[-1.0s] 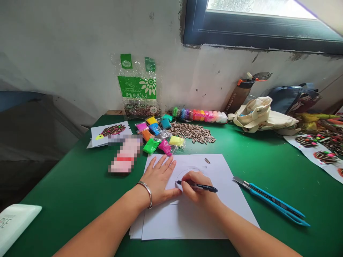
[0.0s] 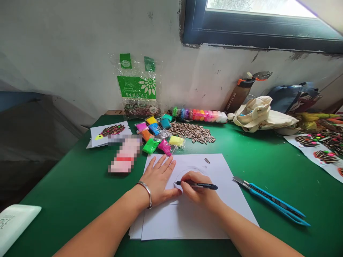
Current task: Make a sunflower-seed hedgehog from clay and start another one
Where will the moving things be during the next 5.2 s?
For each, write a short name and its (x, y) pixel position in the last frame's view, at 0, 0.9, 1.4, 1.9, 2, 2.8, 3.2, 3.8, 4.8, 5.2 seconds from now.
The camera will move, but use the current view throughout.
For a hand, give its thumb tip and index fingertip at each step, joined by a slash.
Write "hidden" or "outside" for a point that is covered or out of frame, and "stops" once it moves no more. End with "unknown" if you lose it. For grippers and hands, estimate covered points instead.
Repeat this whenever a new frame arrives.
black pen: (197, 185) (196, 186) (198, 183) (202, 182) (202, 181) (209, 175) (203, 177) (199, 180) (214, 169) (216, 166)
right hand: (185, 184)/(182, 186) (185, 185)/(182, 188) (188, 184)/(186, 187) (192, 182)/(191, 186) (192, 182)/(191, 186) (196, 175)/(197, 181) (191, 177)/(190, 180) (188, 178)/(185, 180) (199, 165)/(197, 167) (206, 158)/(203, 150)

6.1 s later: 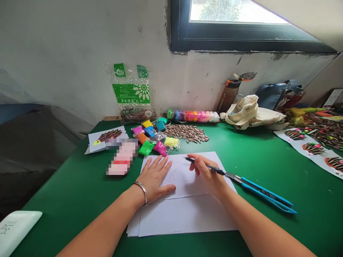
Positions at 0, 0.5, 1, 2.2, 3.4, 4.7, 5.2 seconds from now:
black pen: (206, 166) (203, 182) (203, 180) (204, 179) (203, 181) (203, 181) (207, 175)
right hand: (196, 158)/(188, 158) (190, 181)/(189, 183) (191, 179)/(190, 183) (192, 178)/(192, 183) (191, 181)/(191, 186) (192, 182)/(191, 187) (196, 175)/(197, 181)

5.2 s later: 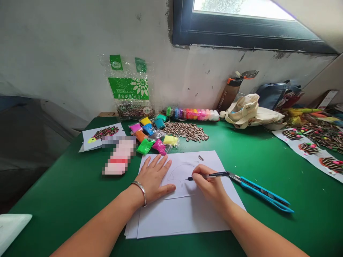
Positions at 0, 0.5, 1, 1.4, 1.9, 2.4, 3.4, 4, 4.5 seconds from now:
black pen: (208, 176) (210, 176) (210, 177) (211, 175) (211, 175) (211, 175) (215, 165) (210, 171) (204, 167)
right hand: (196, 175)/(197, 181) (199, 176)/(199, 181) (199, 177)/(199, 182) (200, 177)/(201, 182) (200, 175)/(202, 180) (200, 175)/(201, 181) (202, 161)/(198, 163) (201, 163)/(196, 153) (210, 165)/(197, 154)

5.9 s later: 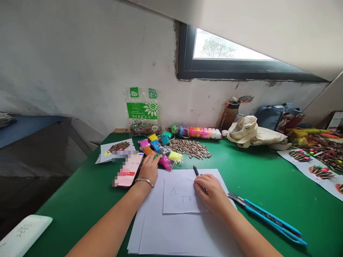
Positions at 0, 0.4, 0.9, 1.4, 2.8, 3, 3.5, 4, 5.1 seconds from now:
black pen: (200, 181) (198, 179) (194, 176) stops
pale yellow clay packet: (176, 156) (176, 156) (176, 156) (176, 156) (176, 151) (171, 157) (174, 176) (176, 175) (170, 186)
left hand: (156, 164)/(161, 157) (158, 165)/(159, 156) (157, 164)/(160, 158) (158, 165)/(160, 154) (160, 166)/(163, 159) (167, 167)/(166, 153) (179, 177)/(179, 174) (178, 173)/(177, 172) (177, 185)/(176, 186)
right hand: (198, 184)/(193, 185) (185, 175)/(180, 175) (193, 176)/(190, 177) (193, 175)/(189, 176) (185, 155)/(182, 155) (181, 161)/(176, 160) (183, 174)/(181, 174) (189, 168)/(188, 167) (181, 179)/(179, 184)

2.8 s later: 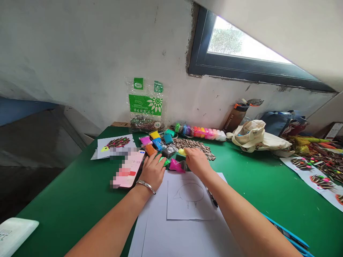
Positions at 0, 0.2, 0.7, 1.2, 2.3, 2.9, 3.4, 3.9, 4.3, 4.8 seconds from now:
pale yellow clay packet: (183, 152) (181, 160) (186, 183) (192, 183) (186, 197) (187, 200) (184, 199) (185, 199) (186, 201) (186, 203)
left hand: (164, 166)/(167, 159) (173, 169)/(172, 154) (187, 182)/(185, 177) (188, 178)/(184, 175) (187, 191)/(184, 191) (188, 197)/(186, 194) (187, 197)/(183, 198) (188, 197)/(183, 198) (186, 190)/(184, 199) (186, 189)/(184, 198)
right hand: (190, 156)/(186, 156) (188, 164)/(183, 161) (191, 178)/(188, 177) (199, 173)/(197, 170) (191, 185)/(188, 189) (191, 188)/(192, 195) (190, 192)/(188, 195) (190, 197)/(184, 197) (187, 196)/(183, 196) (185, 190)/(182, 195)

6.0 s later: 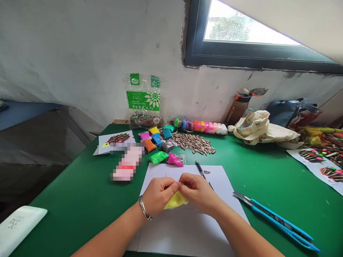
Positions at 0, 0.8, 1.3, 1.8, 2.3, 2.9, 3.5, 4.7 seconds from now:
pale yellow clay packet: (176, 197) (177, 196) (177, 196) (177, 197) (176, 195) (176, 194) (177, 192) (175, 189)
left hand: (181, 184)/(177, 197) (180, 183)/(178, 195) (180, 185)/(178, 198) (180, 186)/(179, 196) (180, 184)/(178, 193) (180, 182)/(176, 194) (180, 181)/(177, 192) (178, 178)/(176, 186)

